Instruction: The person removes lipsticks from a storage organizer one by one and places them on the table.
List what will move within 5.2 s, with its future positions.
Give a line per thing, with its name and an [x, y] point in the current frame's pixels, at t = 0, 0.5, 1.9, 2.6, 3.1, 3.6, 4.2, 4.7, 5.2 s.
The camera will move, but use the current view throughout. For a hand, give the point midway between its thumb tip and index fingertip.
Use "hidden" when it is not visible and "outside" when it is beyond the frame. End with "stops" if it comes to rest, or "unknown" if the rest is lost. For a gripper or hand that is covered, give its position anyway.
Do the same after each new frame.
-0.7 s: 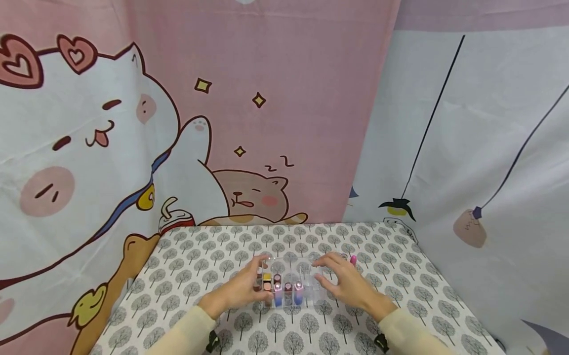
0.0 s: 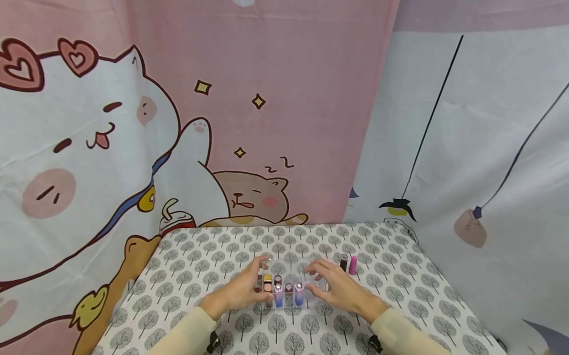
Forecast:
pink-blue gradient lipstick: [299, 295] [299, 295] [299, 295] [299, 296] [300, 295] [300, 292] [301, 288] [304, 282] [311, 273]
right hand: [310, 281] [306, 284] [302, 290] [302, 289] [303, 288] [305, 286] [306, 282] [310, 275] [317, 267]

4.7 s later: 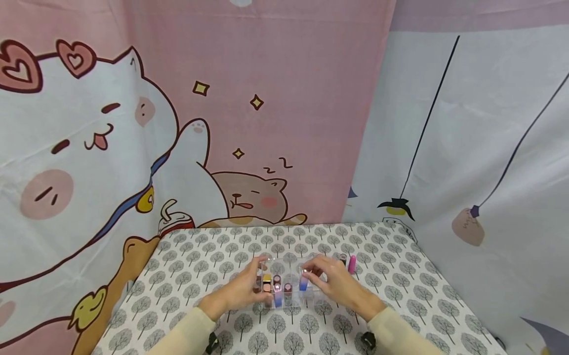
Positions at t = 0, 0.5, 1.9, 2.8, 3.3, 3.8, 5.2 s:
pink-blue gradient lipstick: [303, 281] [309, 273] [339, 253] [353, 246] [360, 245] [362, 252] [362, 265]
right hand: [309, 275] [316, 267] [348, 244] [363, 239] [369, 239] [371, 245] [369, 256]

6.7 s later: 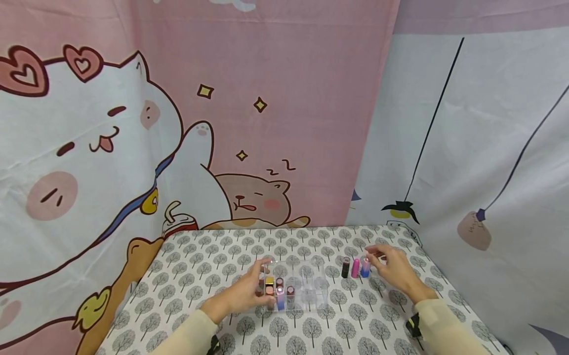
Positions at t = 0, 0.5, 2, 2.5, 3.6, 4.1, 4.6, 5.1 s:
right hand: [373, 254] [369, 249] [341, 260] [327, 269] [302, 286] [295, 290] stops

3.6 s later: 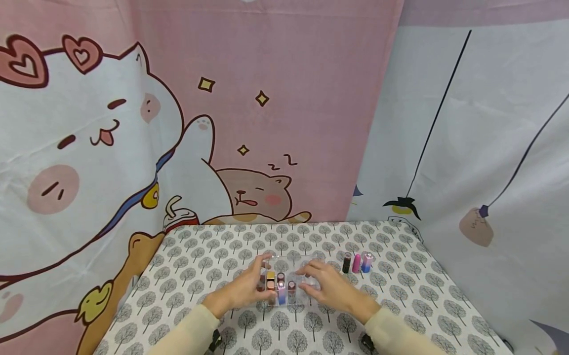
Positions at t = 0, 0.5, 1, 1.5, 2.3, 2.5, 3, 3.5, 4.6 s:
dark red lipstick with clear cap: [292, 291] [292, 291] [293, 290] [293, 290] [294, 285] [295, 281] [303, 272] [314, 266] [347, 254]
right hand: [303, 281] [297, 285] [295, 288] [296, 288] [298, 284] [299, 279] [307, 268] [319, 263] [352, 249]

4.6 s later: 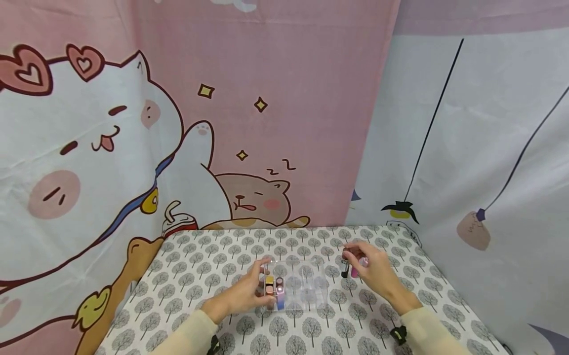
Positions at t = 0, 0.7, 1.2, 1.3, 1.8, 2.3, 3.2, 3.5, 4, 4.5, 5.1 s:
dark red lipstick with clear cap: [346, 257] [364, 249] [375, 245] [376, 246] [378, 252] [377, 261] stops
right hand: [351, 253] [372, 242] [382, 240] [384, 241] [385, 246] [383, 255] [382, 260] [382, 255] [357, 250] [303, 269] [285, 290]

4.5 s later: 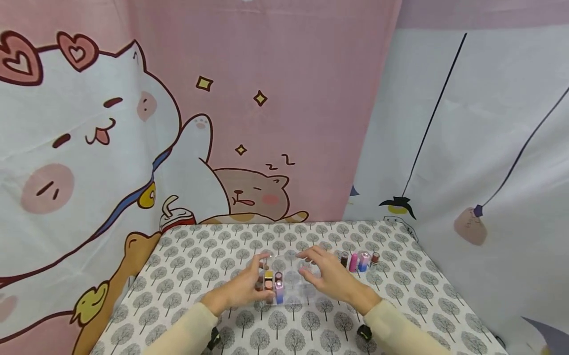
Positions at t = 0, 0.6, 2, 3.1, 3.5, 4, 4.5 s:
pink-blue gradient lipstick: [279, 293] [279, 293] [279, 293] [283, 282] [290, 276] [300, 271] [312, 266]
right hand: [303, 265] [285, 285] [284, 288] [288, 277] [295, 273] [305, 267] [317, 261]

